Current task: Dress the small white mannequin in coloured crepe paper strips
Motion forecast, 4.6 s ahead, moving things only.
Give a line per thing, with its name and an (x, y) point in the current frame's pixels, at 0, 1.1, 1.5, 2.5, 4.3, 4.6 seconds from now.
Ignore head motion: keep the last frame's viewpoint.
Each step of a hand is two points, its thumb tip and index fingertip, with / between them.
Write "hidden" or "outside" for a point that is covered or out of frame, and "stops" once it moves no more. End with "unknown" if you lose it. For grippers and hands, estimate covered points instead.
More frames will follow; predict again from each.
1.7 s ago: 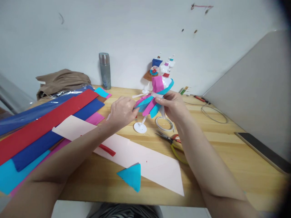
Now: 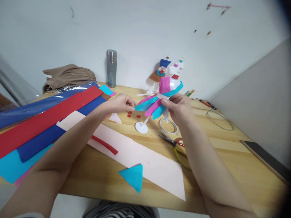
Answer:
small white mannequin in pink and turquoise crepe paper dress: (160, 98) (150, 103) (148, 102) (144, 104) stops
left hand: (133, 110)/(130, 111) (150, 108)/(149, 100) (151, 109)/(149, 100) (153, 111)/(147, 105) (154, 114)/(149, 108) (154, 114)/(149, 109)
right hand: (159, 99)/(160, 97) (168, 96)/(162, 95) (149, 112)/(154, 110) (150, 114)/(152, 118) stops

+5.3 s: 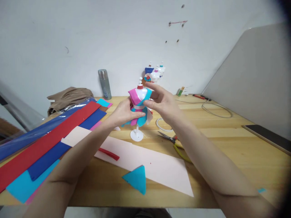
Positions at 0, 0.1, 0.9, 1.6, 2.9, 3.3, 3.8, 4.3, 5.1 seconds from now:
small white mannequin in pink and turquoise crepe paper dress: (139, 110) (139, 109) (141, 113) (142, 114) (141, 113) (140, 112) (144, 113) (153, 109) (150, 118)
right hand: (140, 98)/(140, 82) (140, 97)/(141, 81) (148, 96)/(140, 95) (154, 96)/(153, 96) (143, 108)/(141, 96) (146, 106)/(144, 91) (143, 100)/(143, 94) (154, 90)/(159, 95) (154, 102)/(152, 98)

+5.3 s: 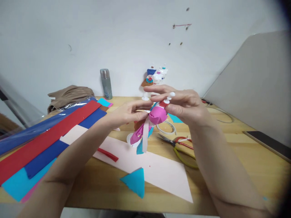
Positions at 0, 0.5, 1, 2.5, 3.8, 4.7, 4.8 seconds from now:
small white mannequin in pink and turquoise crepe paper dress: (151, 122) (143, 115) (142, 118) (148, 119) (147, 119) (145, 115) (139, 111)
left hand: (155, 116)/(159, 108) (149, 113)/(149, 101) (144, 106)/(135, 115) (138, 111)/(135, 122) (139, 114)/(139, 119) (149, 107)/(147, 112) (142, 96)/(136, 108)
right hand: (160, 107)/(153, 99) (155, 98)/(153, 95) (151, 103)/(151, 100) (156, 126)/(146, 83) (152, 98)/(153, 92) (151, 90)/(152, 90) (141, 88)/(146, 91)

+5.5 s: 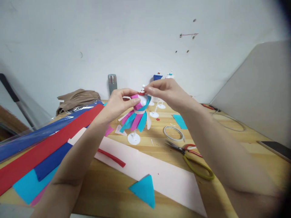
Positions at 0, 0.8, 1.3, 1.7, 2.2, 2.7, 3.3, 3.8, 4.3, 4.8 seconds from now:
left hand: (143, 100)/(142, 96) (143, 98)/(142, 100) (144, 98)/(142, 100) (143, 98)/(142, 101) (148, 99)/(143, 102) (147, 97)/(144, 101) (148, 103)/(146, 99) (148, 103)/(145, 101) (150, 103)/(144, 102) (152, 102)/(145, 104)
right hand: (141, 90)/(145, 96) (141, 97)/(144, 98) (141, 104)/(141, 96) (140, 104)/(142, 96) (145, 104)/(143, 98) (145, 104)/(144, 99) (144, 104)/(145, 99) (146, 102)/(148, 98) (149, 100)/(150, 95) (140, 106)/(145, 100)

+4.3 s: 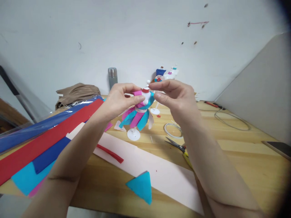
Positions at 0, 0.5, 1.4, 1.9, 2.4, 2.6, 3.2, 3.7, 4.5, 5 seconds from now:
left hand: (150, 98)/(144, 96) (152, 97)/(145, 98) (152, 96)/(144, 98) (152, 97)/(144, 99) (148, 95)/(144, 96) (146, 91)/(145, 92) (144, 91)/(145, 96) (142, 88)/(144, 81) (141, 91)/(143, 88) (145, 90)/(142, 91)
right hand: (149, 94)/(151, 89) (139, 101)/(145, 95) (145, 102)/(147, 95) (145, 101)/(145, 95) (148, 93)/(147, 93) (151, 91)/(148, 93) (147, 93)/(146, 94) (151, 88)/(147, 91) (146, 103)/(144, 100) (149, 96)/(146, 92)

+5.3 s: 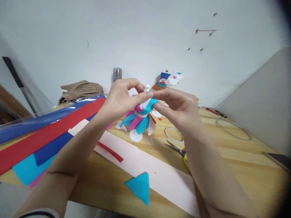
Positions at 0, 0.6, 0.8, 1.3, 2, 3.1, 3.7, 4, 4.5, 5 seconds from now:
small white mannequin in pink and turquoise crepe paper dress: (142, 114) (144, 118) (145, 120) (145, 123) (146, 120) (147, 123) (150, 125) (159, 125) (163, 121) (163, 121)
left hand: (154, 92)/(144, 96) (155, 99)/(147, 98) (159, 101)/(148, 102) (159, 106)/(146, 104) (157, 100)/(150, 105) (163, 105)/(152, 105) (161, 109)/(151, 108) (167, 110)/(163, 114) (160, 115)/(162, 115) (158, 115)/(156, 117)
right hand: (150, 104)/(149, 99) (153, 106)/(150, 108) (155, 107)/(156, 111) (155, 109)/(159, 115) (155, 110)/(158, 115) (152, 112)/(162, 117) (159, 106)/(163, 110) (161, 103)/(158, 107) (170, 92)/(169, 103) (169, 92)/(168, 102)

